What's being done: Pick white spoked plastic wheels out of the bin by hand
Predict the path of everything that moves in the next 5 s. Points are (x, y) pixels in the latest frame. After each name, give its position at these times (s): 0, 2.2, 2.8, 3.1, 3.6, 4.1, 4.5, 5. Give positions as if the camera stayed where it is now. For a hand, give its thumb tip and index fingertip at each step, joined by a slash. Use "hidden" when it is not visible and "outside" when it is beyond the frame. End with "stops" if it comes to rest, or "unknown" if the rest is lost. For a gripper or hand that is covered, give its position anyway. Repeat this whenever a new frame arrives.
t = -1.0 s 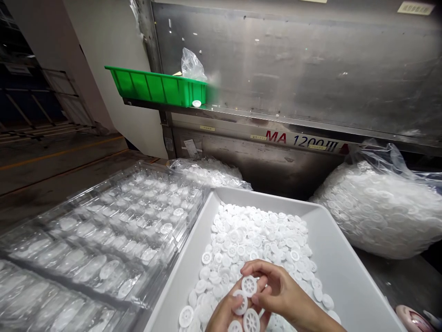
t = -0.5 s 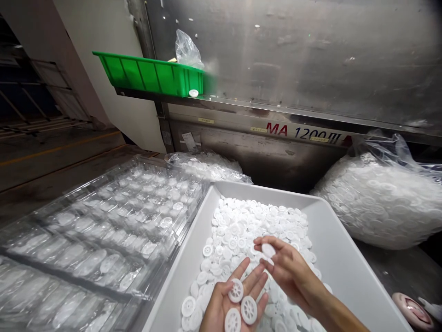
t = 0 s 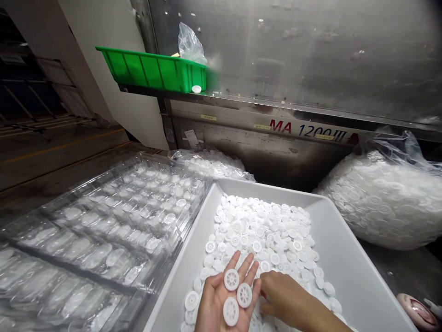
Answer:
small bunch of white spoked plastic wheels: (235, 295) (244, 294) (242, 293) (243, 287) (242, 285) (244, 281) (243, 282) (238, 278)
left hand: (224, 269)/(238, 254) (230, 272)/(246, 263) (229, 272)/(245, 264) (234, 275)/(241, 264) (228, 272)/(240, 256) (228, 275)/(239, 256) (228, 274)/(239, 254) (226, 273)/(235, 257)

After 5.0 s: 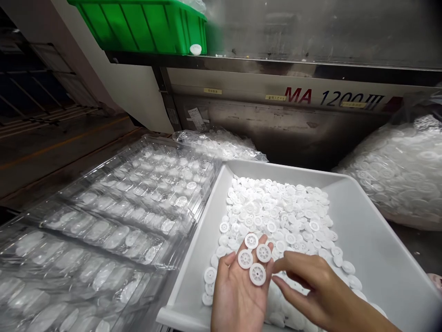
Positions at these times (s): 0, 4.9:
right hand: (279, 280)/(274, 282) (267, 278)/(262, 261)

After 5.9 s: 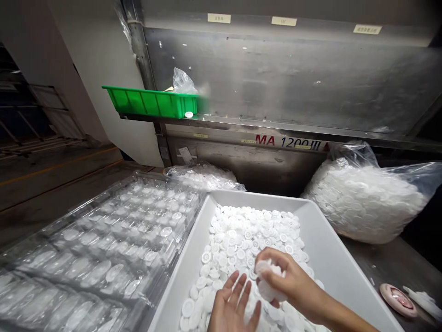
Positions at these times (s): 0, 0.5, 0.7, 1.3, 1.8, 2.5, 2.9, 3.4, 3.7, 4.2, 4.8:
handful of white spoked plastic wheels: (267, 279) (235, 298) (240, 296) (245, 293) (245, 297) (243, 293) stops
left hand: (239, 282)/(241, 273) (238, 277)/(242, 262) (244, 276)/(245, 261) (245, 274)/(251, 263) (239, 273)/(244, 261) (242, 273)/(238, 260) (234, 274)/(237, 263) (232, 275)/(236, 266) (233, 275)/(235, 268) (231, 275)/(236, 261) (229, 276)/(237, 263)
right hand: (258, 278)/(252, 278) (231, 306)/(227, 275) (244, 272)/(239, 254) (248, 276)/(239, 272) (260, 273)/(243, 269) (257, 287)/(252, 276) (261, 269)/(259, 261) (262, 270)/(257, 268) (259, 267)/(256, 262) (260, 268)/(258, 245) (261, 263)/(257, 245)

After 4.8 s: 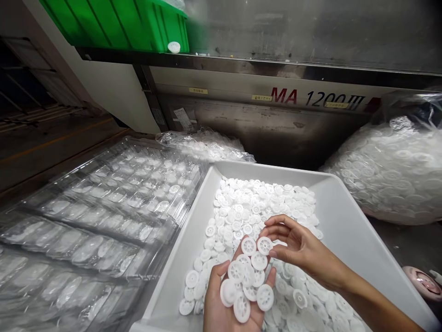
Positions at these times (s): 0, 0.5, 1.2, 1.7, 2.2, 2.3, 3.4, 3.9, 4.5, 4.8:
handful of white spoked plastic wheels: (247, 278) (248, 279) (257, 284) (254, 286) (256, 287) (256, 286) (252, 280) (253, 282) (250, 279) (249, 280)
left hand: (232, 260)/(242, 246) (234, 260)/(244, 246) (244, 259)/(253, 241) (244, 257)/(254, 241) (245, 258)/(254, 242) (245, 257)/(254, 242) (242, 261)/(252, 242) (244, 261)/(247, 248) (243, 260)/(247, 245) (240, 260)/(242, 245)
right hand: (272, 251)/(268, 228) (271, 251)/(267, 227) (279, 231)/(273, 223) (275, 281)/(260, 282) (279, 261)/(264, 258) (278, 261)/(263, 258) (275, 262)/(267, 247) (276, 274)/(264, 254) (279, 276)/(272, 282) (279, 278)/(274, 284)

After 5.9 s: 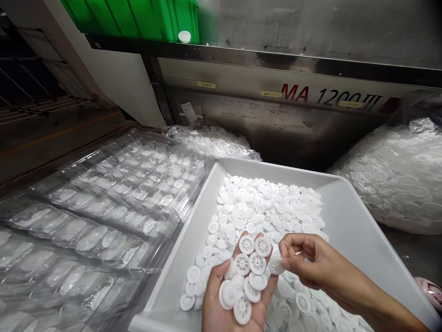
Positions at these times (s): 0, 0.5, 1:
right hand: (279, 266)/(287, 268) (267, 260)/(277, 269) (271, 260)/(284, 269)

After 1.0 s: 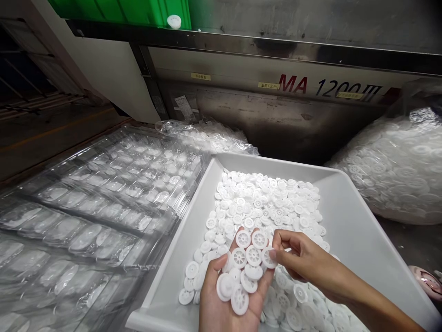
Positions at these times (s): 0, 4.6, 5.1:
handful of white spoked plastic wheels: (244, 269) (243, 280) (245, 275)

